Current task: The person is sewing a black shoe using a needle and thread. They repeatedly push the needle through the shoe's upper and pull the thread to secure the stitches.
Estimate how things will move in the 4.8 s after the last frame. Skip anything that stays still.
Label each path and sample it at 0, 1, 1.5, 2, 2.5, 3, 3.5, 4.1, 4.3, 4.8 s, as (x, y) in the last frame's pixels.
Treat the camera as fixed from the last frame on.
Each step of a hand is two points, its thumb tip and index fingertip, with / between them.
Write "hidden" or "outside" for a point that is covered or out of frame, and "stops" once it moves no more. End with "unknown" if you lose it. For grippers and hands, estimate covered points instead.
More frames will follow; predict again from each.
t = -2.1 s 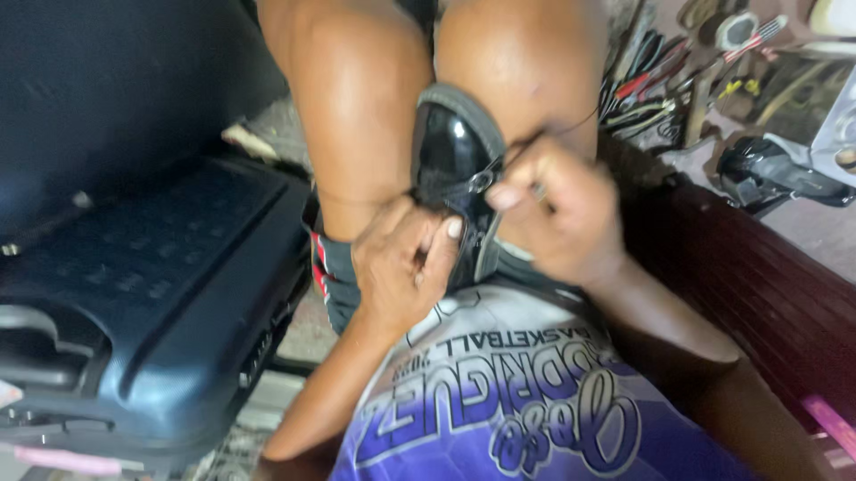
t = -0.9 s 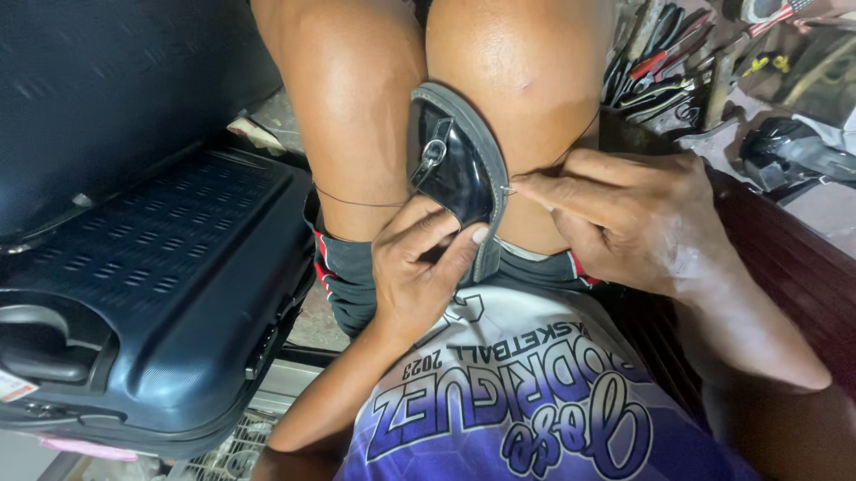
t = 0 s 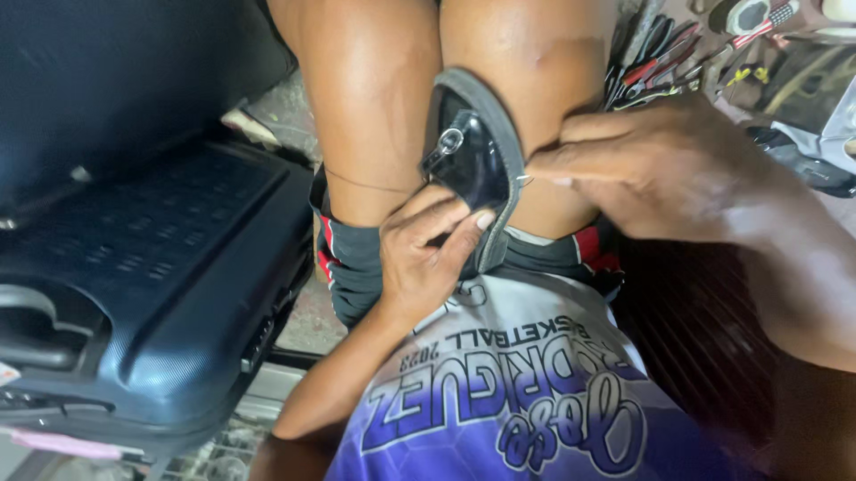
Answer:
black buckle shoe: (479, 167) (472, 168) (478, 165) (469, 171) (475, 175) (486, 170) (489, 167) (495, 165) (503, 144) (529, 141)
wooden-handled stitching needle: (532, 178) (538, 172) (591, 165) (582, 169) (534, 176) (539, 172) (546, 166) (657, 143) (638, 177) (568, 152)
black thread: (368, 186) (359, 184) (332, 200) (357, 193) (386, 199) (394, 188) (403, 190) (586, 147) (583, 153) (589, 121)
left hand: (488, 215)/(477, 210) (396, 217)/(401, 203) (425, 228)/(406, 198) (423, 207)/(452, 205) (461, 194)/(466, 204) (463, 200)/(465, 205) (476, 195)/(478, 209) (470, 214)/(468, 202) (541, 231)/(537, 215) (535, 179)/(541, 161)
right hand: (577, 177)/(539, 170) (547, 167)/(549, 168) (555, 164)/(557, 158) (547, 171)/(539, 166) (545, 186)/(543, 174) (558, 183)/(555, 168) (543, 185)/(573, 159) (621, 153)/(691, 153) (592, 188)/(660, 178) (561, 178)/(575, 136)

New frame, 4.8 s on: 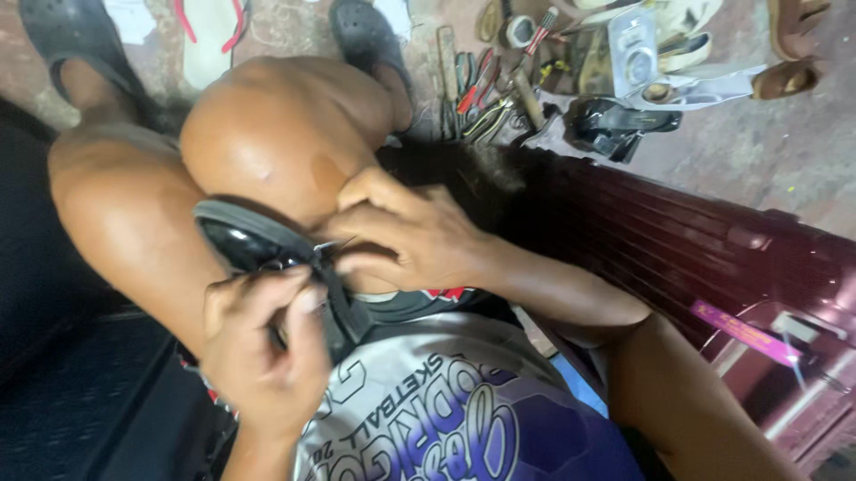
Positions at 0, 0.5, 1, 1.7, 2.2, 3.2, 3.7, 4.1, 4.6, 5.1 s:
black buckle shoe: (284, 261) (244, 258) (234, 258) (264, 304) (249, 307) (250, 307) (257, 314) (257, 305) (258, 294) (255, 290)
wooden-handled stitching needle: (334, 246) (321, 264) (349, 252) (385, 235) (347, 260) (351, 251) (350, 263) (346, 253) (311, 253) (341, 233)
black thread: (321, 227) (372, 219) (339, 227) (270, 294) (187, 358) outside (186, 392) (234, 318) (11, 458) outside
left hand: (307, 285)/(294, 276) (334, 289)/(279, 222) (347, 290)/(253, 219) (228, 356)/(180, 316) (275, 328)/(250, 332) (161, 392)/(181, 373) (183, 397)/(190, 439) (272, 346)/(231, 333) (285, 310)/(273, 341) (256, 340)/(250, 362)
right hand: (340, 268)/(334, 232) (334, 297)/(339, 274) (503, 39)/(497, 52) (388, 247)/(358, 210) (302, 301)/(293, 223) (307, 293)/(296, 221) (307, 291)/(294, 228) (315, 292)/(290, 213) (317, 316)/(289, 213) (328, 286)/(321, 224)

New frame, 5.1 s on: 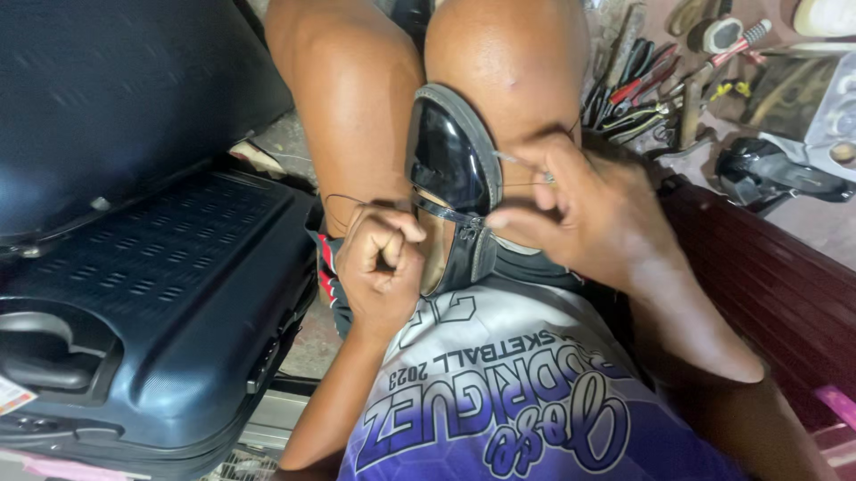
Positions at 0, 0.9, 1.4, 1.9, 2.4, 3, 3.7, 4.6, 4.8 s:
black buckle shoe: (452, 187) (453, 186) (436, 189) (448, 180) (450, 176) (457, 172) (452, 174) (463, 178) (458, 169)
wooden-handled stitching needle: (535, 171) hidden hidden (501, 177) (502, 172) (508, 170) hidden (583, 164) (580, 164)
black thread: (341, 200) (652, 92) (557, 122) (557, 122) (557, 122) (557, 122) (557, 122) (376, 230) (454, 175)
left hand: (407, 236)/(397, 252) (441, 227)/(433, 229) (455, 215)/(431, 238) (461, 210)/(460, 212) (465, 220)/(469, 209) (479, 234)/(476, 218) (472, 224)/(470, 200) (404, 232)/(390, 223) (329, 254)/(342, 260)
right hand: (494, 216)/(519, 154) (463, 183)/(485, 187) (608, 136)/(584, 136) (532, 183)/(508, 161) (537, 181)/(507, 163) (541, 171)/(517, 162) (500, 164)/(511, 160) (543, 165)/(543, 159) (537, 167)/(527, 157)

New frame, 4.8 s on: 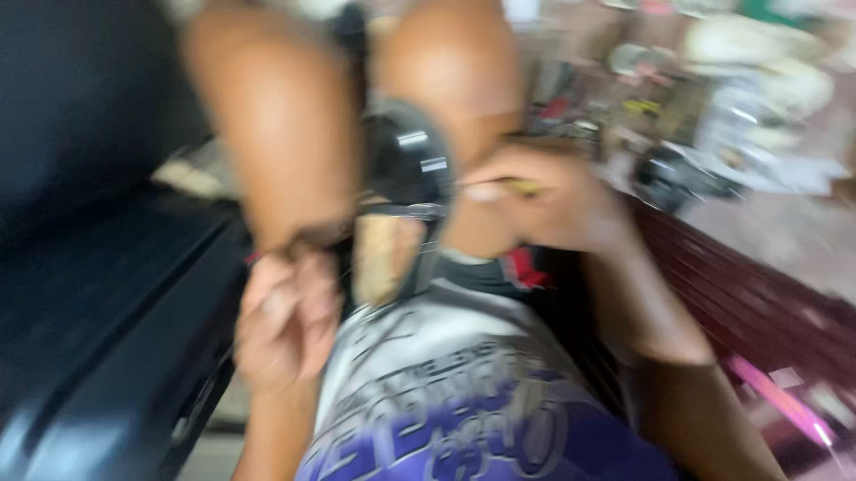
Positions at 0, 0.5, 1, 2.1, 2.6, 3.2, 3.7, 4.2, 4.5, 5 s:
black buckle shoe: (401, 200) (408, 215) (383, 227) (385, 227) (389, 222) (400, 218) (400, 181) (429, 211) (412, 203) (417, 199)
wooden-handled stitching needle: (515, 187) (465, 196) (446, 208) (445, 208) (481, 192) (519, 174) (539, 214) (516, 208) (536, 228) (476, 232)
black thread: (392, 211) (524, 101) (522, 106) (510, 102) (524, 95) (495, 191) (491, 211) (536, 214) (526, 215) (545, 151)
left hand: (275, 297)/(290, 302) (344, 252)/(358, 257) (348, 232)/(355, 259) (361, 239)/(360, 246) (372, 235)/(362, 260) (394, 253)/(403, 244) (461, 255)/(458, 225) (434, 211)/(431, 183) (435, 224)/(448, 167) (466, 254)/(467, 164)
right hand: (477, 193)/(466, 184) (467, 206)/(459, 194) (459, 224)/(450, 210) (467, 226)/(460, 213) (460, 220)/(464, 195) (485, 188)/(543, 177) (501, 222)/(559, 216) (469, 222)/(483, 172) (501, 248)/(501, 239) (459, 256)/(481, 235)

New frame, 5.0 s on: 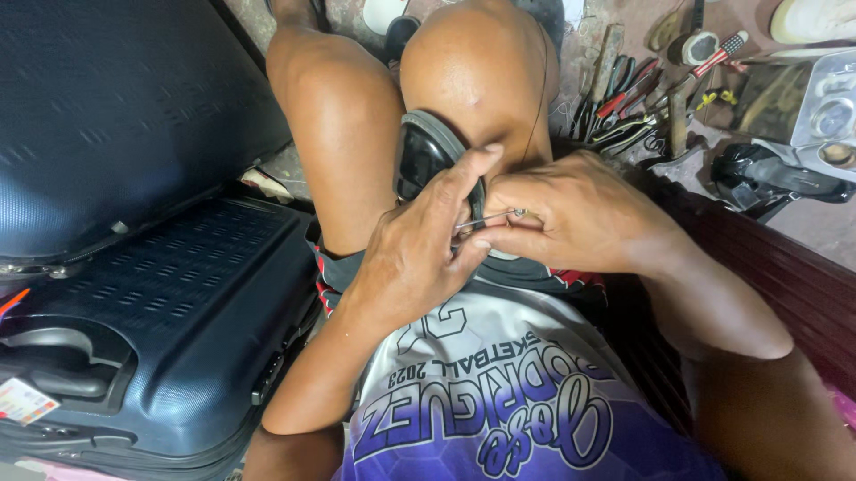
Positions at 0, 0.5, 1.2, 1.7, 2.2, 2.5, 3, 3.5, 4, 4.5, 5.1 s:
black buckle shoe: (439, 180) (435, 180) (438, 184) (429, 186) (427, 203) (425, 201) (417, 205) (423, 196) (420, 208) stops
wooden-handled stitching needle: (506, 215) (553, 195) hidden hidden (523, 194) (505, 193) (499, 187) (505, 185) (496, 185) (493, 183) (532, 204)
black thread: (535, 127) (502, 199) (528, 183) (508, 169) (490, 191) (483, 189) (474, 186) (363, 257) (371, 247) (464, 179) (469, 170)
left hand: (492, 235)/(487, 146) (497, 228)/(462, 167) (501, 229)/(472, 149) (495, 225)/(449, 127) (385, 269)/(392, 245) (409, 241)/(395, 214) (401, 234)/(376, 273) (310, 289)/(295, 325) (357, 257)/(369, 235) (420, 229)/(402, 215) (409, 220)/(391, 245)
right hand: (488, 239)/(511, 219) (492, 227)/(491, 192) (765, 60)/(768, 44) (526, 205)/(511, 177) (483, 225)/(490, 156) (445, 219)/(468, 146) (441, 215)/(460, 147) (447, 207)/(469, 152) (444, 210)/(463, 142) (445, 211)/(462, 142) (496, 244)/(514, 134)

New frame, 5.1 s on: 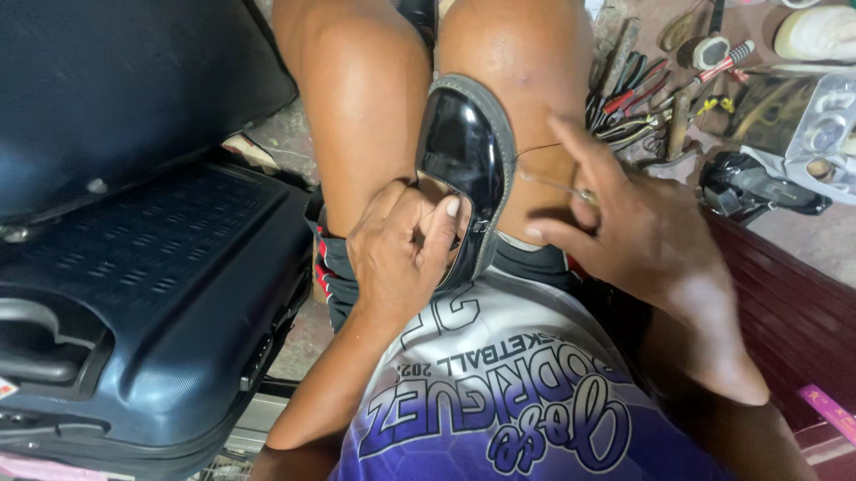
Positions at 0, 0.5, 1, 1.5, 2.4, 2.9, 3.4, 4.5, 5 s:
black buckle shoe: (465, 180) (464, 164) (446, 169) (454, 153) (471, 176) (470, 179) (475, 169) (475, 184) (473, 178)
wooden-handled stitching needle: (578, 192) (487, 133) (534, 153) (531, 157) (527, 162) (518, 168) (521, 162) (551, 163) (550, 161)
black thread: (538, 148) (599, 120) (612, 88) (582, 106) (590, 121) (590, 121) hidden (356, 209) (431, 219)
left hand: (453, 198)/(430, 223) (414, 197)/(406, 227) (422, 193)/(412, 196) (458, 213)/(437, 239) (479, 204)/(457, 228) (481, 207)/(483, 189) (491, 213)/(487, 196) (273, 211)/(272, 214) (413, 219)/(405, 214)
right hand: (534, 230)/(566, 118) (470, 190)/(504, 97) (518, 177)/(543, 172) (453, 181)/(463, 176) (559, 173)/(537, 151) (546, 182)/(523, 155) (557, 168)/(535, 158) (550, 165)/(555, 160) (556, 167)/(557, 160)

